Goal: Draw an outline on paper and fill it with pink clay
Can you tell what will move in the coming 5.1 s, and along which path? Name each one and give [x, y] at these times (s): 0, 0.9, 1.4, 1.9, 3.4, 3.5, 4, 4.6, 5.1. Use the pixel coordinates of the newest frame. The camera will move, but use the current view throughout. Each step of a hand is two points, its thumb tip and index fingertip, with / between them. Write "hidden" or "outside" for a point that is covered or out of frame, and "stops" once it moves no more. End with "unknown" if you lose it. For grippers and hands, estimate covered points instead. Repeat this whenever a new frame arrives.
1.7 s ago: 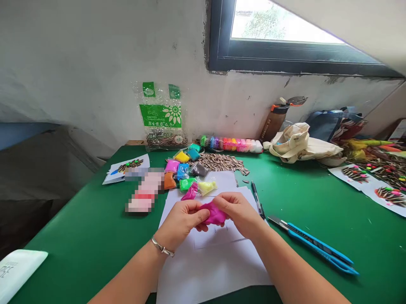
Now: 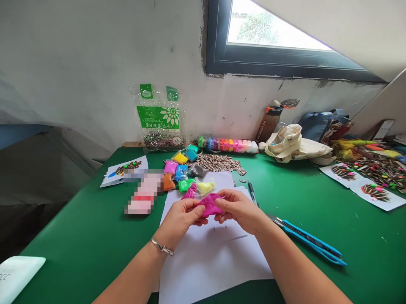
flattened pink clay piece: [210, 205] [213, 213] [213, 215] [213, 216] [215, 215] stops
left hand: [210, 207]/[209, 210] [199, 213]/[207, 212] [198, 216]/[207, 217] [201, 223]/[211, 226] [203, 225]/[205, 230] stops
right hand: [215, 202]/[212, 202] [216, 210]/[216, 213] [217, 211]/[216, 214] [218, 212]/[218, 217] [230, 211]/[226, 212] [230, 211]/[226, 212] [230, 208]/[226, 209] [233, 204]/[229, 204] [230, 209]/[224, 213]

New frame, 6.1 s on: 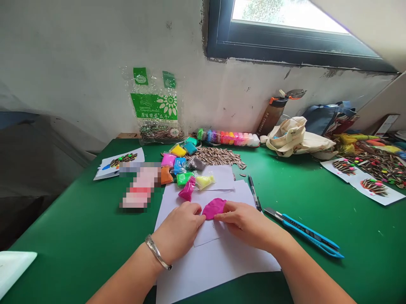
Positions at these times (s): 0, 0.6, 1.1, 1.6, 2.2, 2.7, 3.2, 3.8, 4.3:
right hand: [229, 221]/[215, 228] [225, 225]/[210, 225] [226, 225]/[206, 221] [230, 222]/[213, 220] [233, 220]/[217, 219] [234, 219]/[218, 217] [238, 217]/[222, 215] [236, 218]/[221, 218] [235, 205]/[233, 209]

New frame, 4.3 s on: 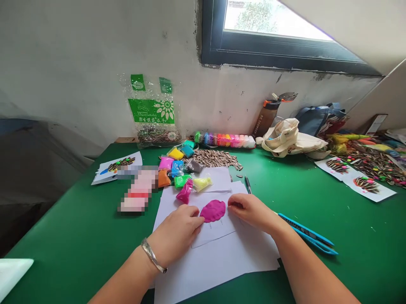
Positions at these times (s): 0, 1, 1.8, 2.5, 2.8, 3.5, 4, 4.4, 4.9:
left hand: [199, 225]/[199, 233] [200, 225]/[199, 234] [199, 228]/[199, 235] [199, 227]/[199, 235] [199, 227]/[199, 235] [195, 222]/[199, 224] [196, 223]/[203, 218] stops
right hand: [232, 206]/[230, 210] [228, 204]/[231, 209] [230, 205]/[218, 207] [231, 207]/[217, 207] [231, 201]/[220, 195] [231, 195]/[228, 199] [235, 198]/[226, 195] [227, 206]/[215, 207] [229, 206]/[214, 203]

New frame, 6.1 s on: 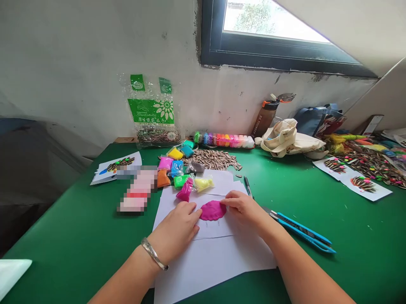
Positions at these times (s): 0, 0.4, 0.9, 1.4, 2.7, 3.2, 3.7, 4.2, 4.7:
left hand: [197, 225]/[203, 218] [198, 224]/[204, 219] [198, 224]/[203, 220] [197, 224]/[203, 218] [197, 226]/[202, 221] [197, 226]/[199, 224] stops
right hand: [232, 205]/[220, 208] [230, 206]/[221, 213] [230, 206]/[222, 212] [231, 206]/[221, 210] [219, 210]/[207, 206] [213, 213]/[204, 207] [212, 215]/[201, 209] [211, 215]/[200, 212] [206, 216]/[199, 213]

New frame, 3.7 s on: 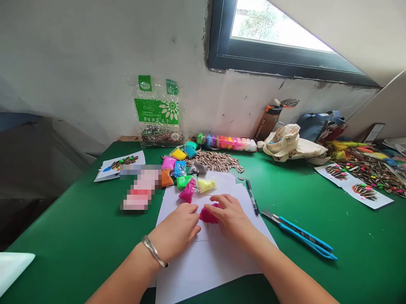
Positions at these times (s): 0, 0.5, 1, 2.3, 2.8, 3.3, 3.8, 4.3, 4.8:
left hand: [200, 225]/[200, 228] [200, 225]/[201, 226] [200, 225]/[201, 226] [197, 222]/[198, 228] [197, 219]/[200, 225] [198, 222]/[203, 224] [198, 222]/[202, 224] [198, 222]/[201, 227] [195, 212]/[200, 212]
right hand: [215, 215]/[204, 209] [213, 216]/[203, 212] [209, 217]/[201, 214] [211, 216]/[201, 210] [242, 214]/[221, 208] [231, 225]/[215, 222] [230, 229]/[216, 225] [226, 230]/[211, 225] [229, 215]/[214, 213]

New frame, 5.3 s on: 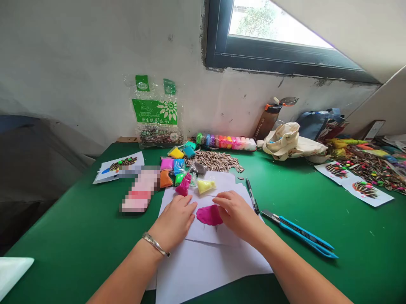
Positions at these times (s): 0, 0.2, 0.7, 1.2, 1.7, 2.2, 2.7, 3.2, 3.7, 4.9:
flattened pink clay piece: [210, 215] [211, 213] [213, 213] [214, 214] [213, 214] [213, 214] [213, 214] [215, 221] [216, 214] [207, 204]
small white paper with drawn outline: [211, 222] [212, 220] [214, 220] [213, 221] [214, 222] [213, 221] [213, 221] [213, 228] [215, 220] [207, 210]
bag of magenta clay: [183, 187] [180, 185] [176, 184] [174, 182] [173, 179] [164, 179] [166, 182] stops
bag of pale yellow clay: [206, 186] [206, 186] [206, 186] [206, 186] [199, 189] [192, 186] [189, 183] [189, 182] [189, 182] [182, 178]
left hand: [194, 213]/[199, 209] [193, 213]/[198, 204] [197, 207]/[195, 195] [196, 207]/[195, 200] [195, 195]/[194, 183] [187, 190]/[186, 176] [195, 197]/[201, 195] [195, 196]/[199, 195] [189, 202]/[194, 208] [182, 188]/[186, 183]
right hand: [221, 205]/[211, 204] [229, 203]/[219, 199] [231, 196]/[222, 196] [231, 196]/[224, 198] [221, 199]/[213, 205] [221, 197]/[211, 201] [234, 203]/[228, 205] [237, 213]/[232, 217] [231, 204]/[233, 207] [218, 189]/[210, 184]

